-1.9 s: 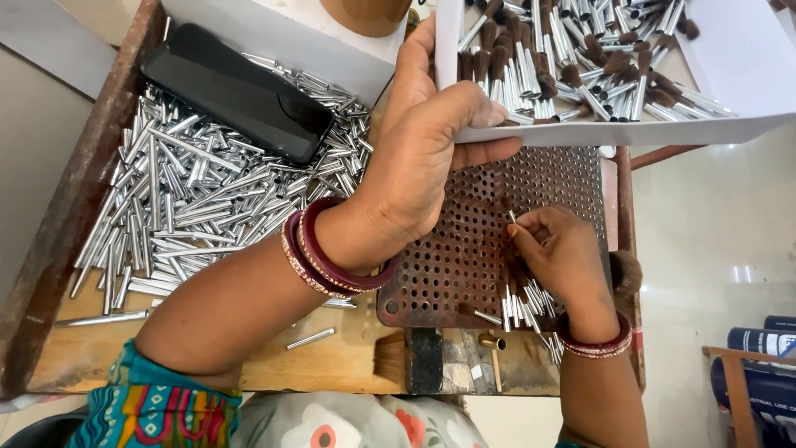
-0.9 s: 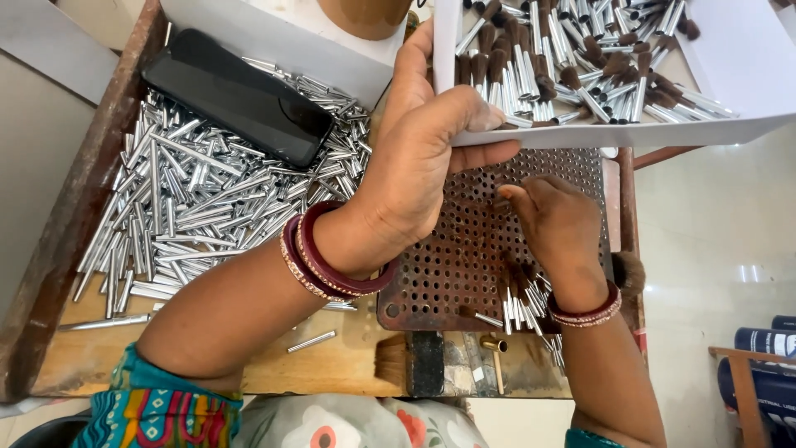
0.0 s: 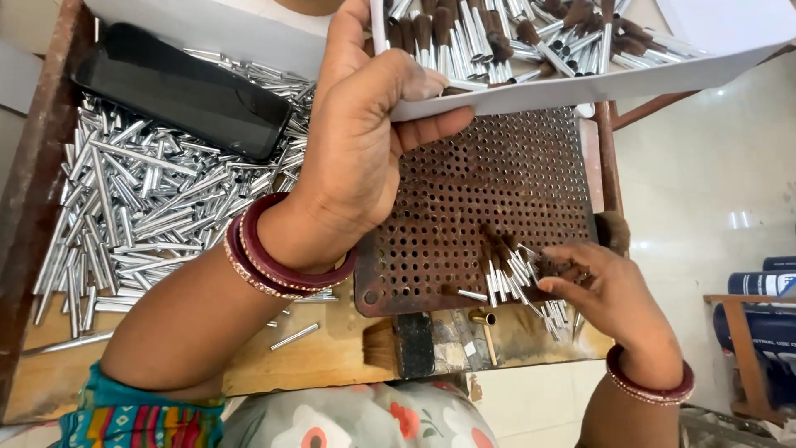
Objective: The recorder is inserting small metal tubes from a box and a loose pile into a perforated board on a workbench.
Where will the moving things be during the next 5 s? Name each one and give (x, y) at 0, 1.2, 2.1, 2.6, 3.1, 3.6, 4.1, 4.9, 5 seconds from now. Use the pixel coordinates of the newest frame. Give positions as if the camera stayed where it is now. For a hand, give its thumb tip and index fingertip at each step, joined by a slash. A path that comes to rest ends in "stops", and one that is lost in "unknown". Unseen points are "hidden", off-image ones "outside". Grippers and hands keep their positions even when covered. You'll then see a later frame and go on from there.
white cardboard box of brush heads: (578, 44) (567, 12) (570, 18) (574, 17) (561, 18) (563, 15) (558, 14) (569, 20) (571, 23)
metal tube with brown bristles: hidden (477, 222) (474, 215) (485, 162) (474, 167) (482, 136) (468, 146) hidden hidden
right hand: (546, 278)/(549, 249) (490, 161)/(486, 157) (485, 220)/(484, 209) (505, 163)/(505, 157) (486, 153)/(495, 156) (495, 127)/(502, 125) (481, 134)/(491, 132) (493, 230)/(491, 214) (495, 227)/(497, 217)

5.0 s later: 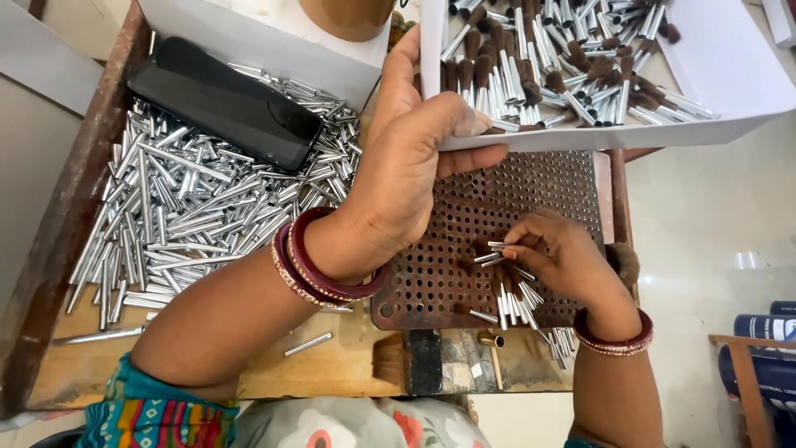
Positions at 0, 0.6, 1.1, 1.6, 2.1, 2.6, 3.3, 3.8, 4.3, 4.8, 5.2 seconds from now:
metal tube with brown bristles: (495, 244) (500, 170) hidden hidden hidden hidden hidden hidden hidden hidden hidden
metal tube with brown bristles: (499, 247) (499, 247) (499, 247) (512, 198) (488, 179) hidden hidden hidden hidden hidden hidden
metal tube with brown bristles: hidden (483, 256) (483, 256) (483, 256) (483, 256) (483, 256) (500, 186) hidden hidden hidden hidden
metal tube with brown bristles: hidden (487, 254) (487, 254) (487, 254) (487, 254) (487, 254) (487, 254) (487, 254) (481, 242) (496, 191) hidden
right hand: (510, 249)/(512, 240) (519, 164)/(521, 160) (510, 176)/(515, 168) (527, 207)/(528, 198) (505, 171)/(512, 172) (489, 229)/(490, 212) (517, 187)/(516, 178) (480, 179)/(507, 186) (503, 243)/(503, 232) (519, 187)/(521, 183) (485, 177)/(509, 180)

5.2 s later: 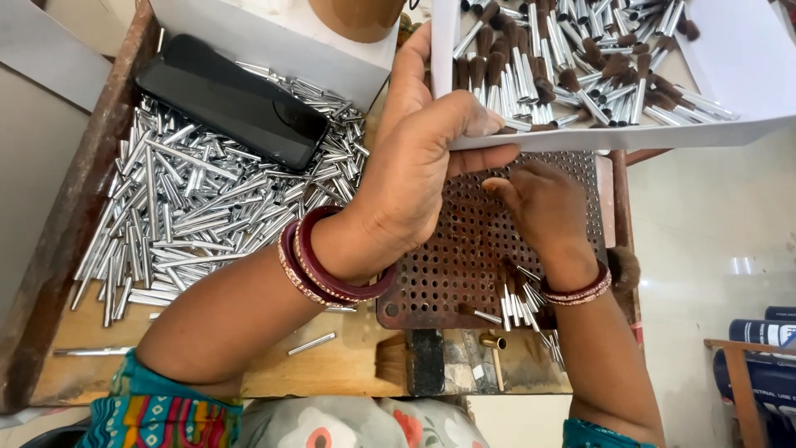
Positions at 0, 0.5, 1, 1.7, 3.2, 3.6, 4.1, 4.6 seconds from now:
white cardboard box of brush heads: (616, 70) (615, 81) (611, 76) (600, 78) (580, 79) stops
metal tube with brown bristles: (525, 271) (524, 265) (511, 184) hidden hidden hidden hidden hidden
metal tube with brown bristles: hidden hidden hidden hidden (491, 238) (492, 237) (492, 235) (472, 229)
right hand: (492, 182)/(515, 185) (539, 275)/(539, 263) (530, 183)/(533, 177) (506, 175)/(516, 178) (487, 203)/(488, 194) (457, 199)/(477, 194) (501, 245)/(500, 234) (491, 229)/(492, 220)

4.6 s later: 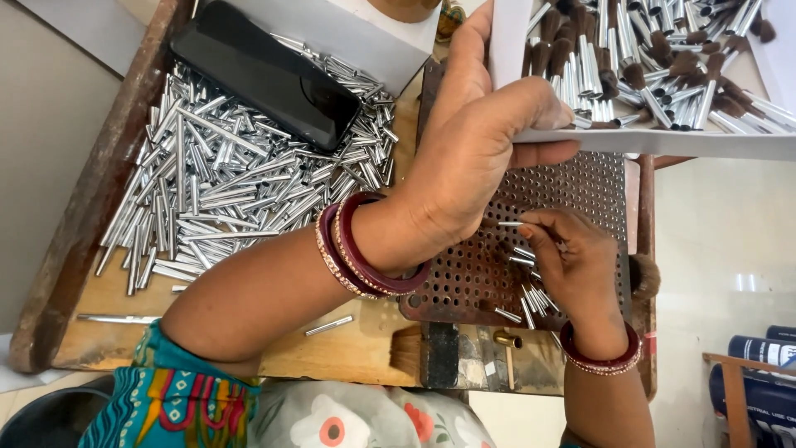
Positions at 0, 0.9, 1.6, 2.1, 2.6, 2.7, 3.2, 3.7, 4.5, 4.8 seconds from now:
white cardboard box of brush heads: (665, 72) (655, 80) (634, 83) (653, 83) (648, 81) (645, 80) (640, 77) stops
metal tube with brown bristles: (521, 250) (522, 242) (504, 244) hidden hidden hidden hidden hidden hidden hidden
metal tube with brown bristles: hidden hidden hidden hidden (536, 250) (517, 238) (495, 242) hidden hidden hidden
metal tube with brown bristles: hidden hidden hidden hidden (529, 238) (512, 229) (502, 231) (504, 232) (490, 240) hidden
right hand: (527, 225)/(528, 216) (535, 251)/(536, 238) (522, 247)/(528, 236) (499, 245)/(519, 235) (535, 252)/(541, 243) (533, 243)/(541, 235) (512, 242)/(519, 232) (518, 236)/(524, 226) (506, 240)/(510, 231) (477, 231)/(493, 219)

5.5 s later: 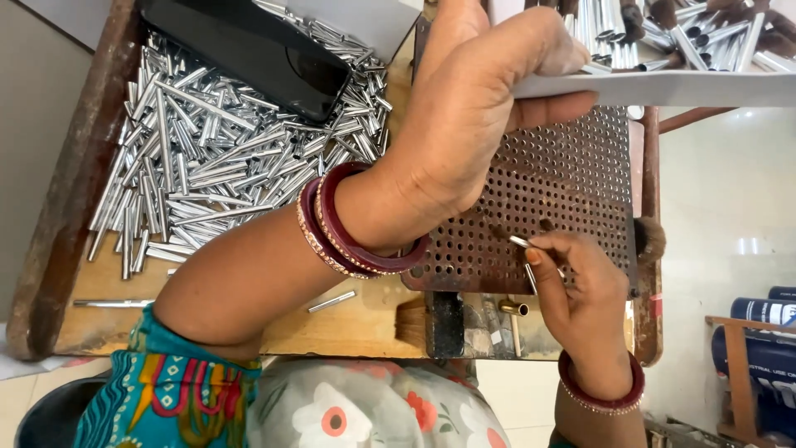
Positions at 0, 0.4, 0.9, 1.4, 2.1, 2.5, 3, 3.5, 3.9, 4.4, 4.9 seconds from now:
white cardboard box of brush heads: (672, 40) (676, 23) (671, 15) (691, 26) (718, 7) outside (690, 2) (681, 15) (672, 16) (699, 14) (713, 24)
metal tube with brown bristles: (515, 239) (515, 203) hidden hidden hidden hidden hidden hidden hidden hidden hidden
metal tube with brown bristles: hidden hidden hidden (526, 252) (538, 190) (511, 175) hidden hidden hidden hidden hidden
metal tube with brown bristles: hidden hidden hidden hidden (532, 247) (532, 247) (532, 247) (530, 222) (505, 229) hidden hidden
left hand: (557, 38)/outside (559, 35)/outside (560, 28)/outside (564, 31)/outside (568, 28)/outside (560, 20)/outside (559, 26)/outside (564, 19)/outside (558, 17)/outside (565, 14)/outside (568, 28)/outside
right hand: (534, 251)/(541, 244) (531, 206)/(544, 197) (494, 187)/(518, 189) (530, 268)/(541, 257) (552, 208)/(555, 201) (531, 175)/(535, 166) (521, 186)/(525, 178) (540, 235)/(546, 226) (519, 229)/(531, 222) (517, 211)/(536, 206) (551, 249)/(562, 241)

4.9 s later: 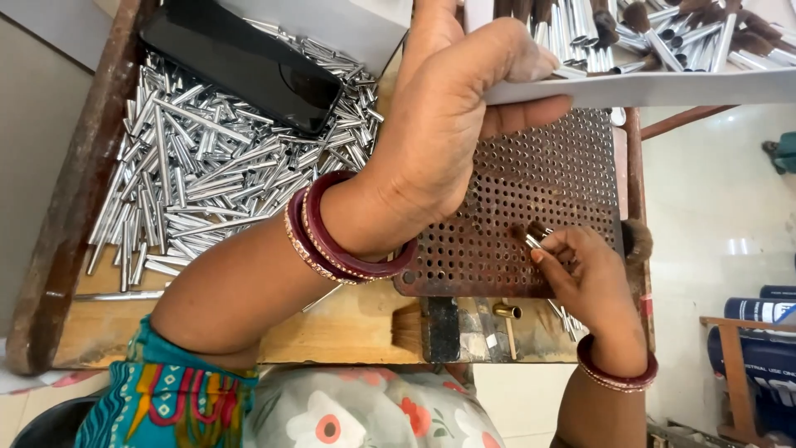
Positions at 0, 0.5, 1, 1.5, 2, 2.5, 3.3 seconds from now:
white cardboard box of brush heads: (653, 40) (613, 13) (617, 7) (631, 33) (627, 15) (619, 0) (667, 17)
metal tube with brown bristles: (530, 240) (459, 212) hidden hidden hidden hidden hidden
metal tube with brown bristles: hidden hidden hidden (526, 241) (463, 208) hidden hidden
metal tube with brown bristles: hidden hidden (545, 230) (545, 230) hidden hidden (515, 236)
left hand: (524, 48)/outside (508, 37)/outside (520, 37)/outside (509, 40)/outside (506, 32)/outside (509, 27)/outside (518, 40)/outside
right hand: (539, 252)/(549, 244) (470, 215)/(471, 202) (440, 199)/(456, 194) (540, 253)/(545, 242) (478, 211)/(480, 200) (456, 199)/(461, 188) (533, 248)/(535, 236)

